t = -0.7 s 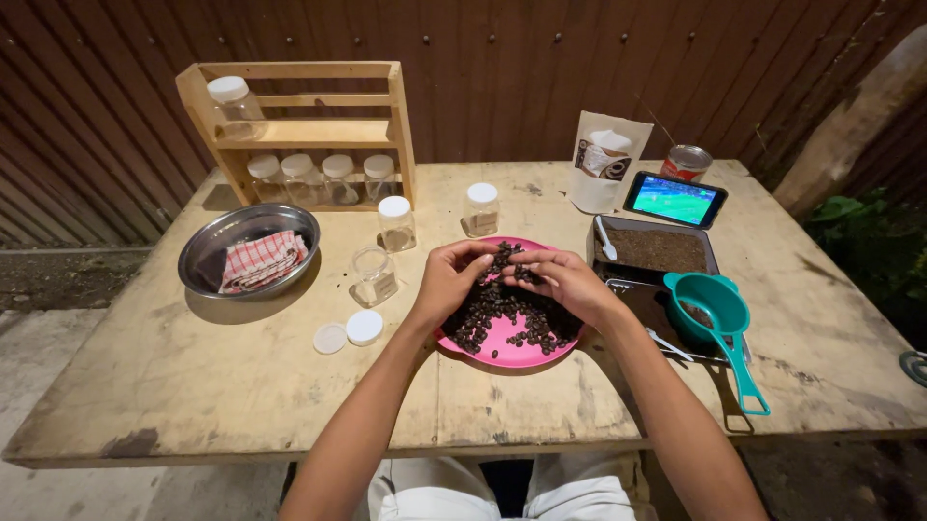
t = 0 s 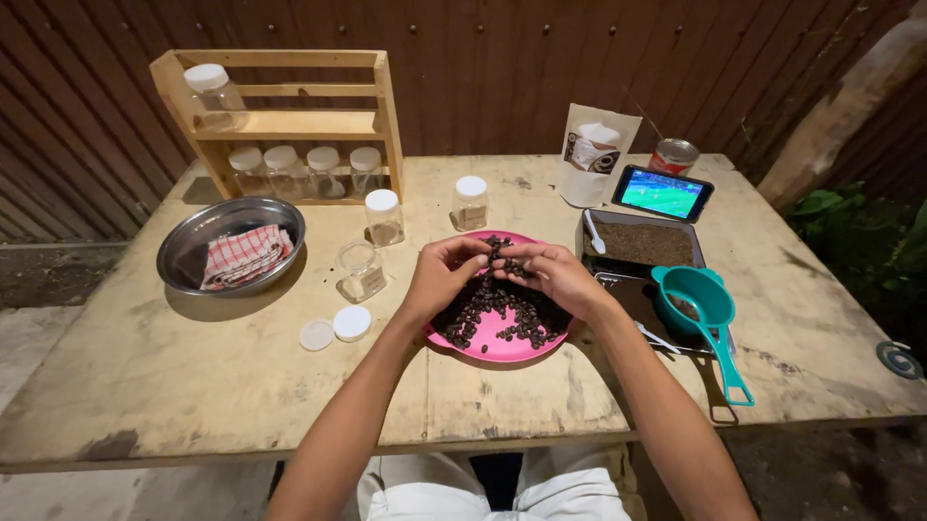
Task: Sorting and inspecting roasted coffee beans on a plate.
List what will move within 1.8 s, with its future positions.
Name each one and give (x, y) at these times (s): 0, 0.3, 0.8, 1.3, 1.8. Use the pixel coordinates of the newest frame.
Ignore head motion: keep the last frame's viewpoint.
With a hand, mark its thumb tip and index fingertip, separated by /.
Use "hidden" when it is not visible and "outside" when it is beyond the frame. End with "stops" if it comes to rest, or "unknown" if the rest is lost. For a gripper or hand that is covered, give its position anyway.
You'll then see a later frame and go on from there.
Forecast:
handful of roasted coffee beans: (508, 266) (507, 265) (508, 269) (503, 276) (496, 282)
left hand: (487, 259)/(492, 245) (491, 266)/(493, 251) (494, 267)/(496, 254) (495, 273)/(500, 261) (487, 279)/(487, 273)
right hand: (522, 268)/(499, 251) (524, 268)/(500, 251) (517, 260)/(501, 246) (505, 274)/(495, 269) (510, 284)/(502, 273)

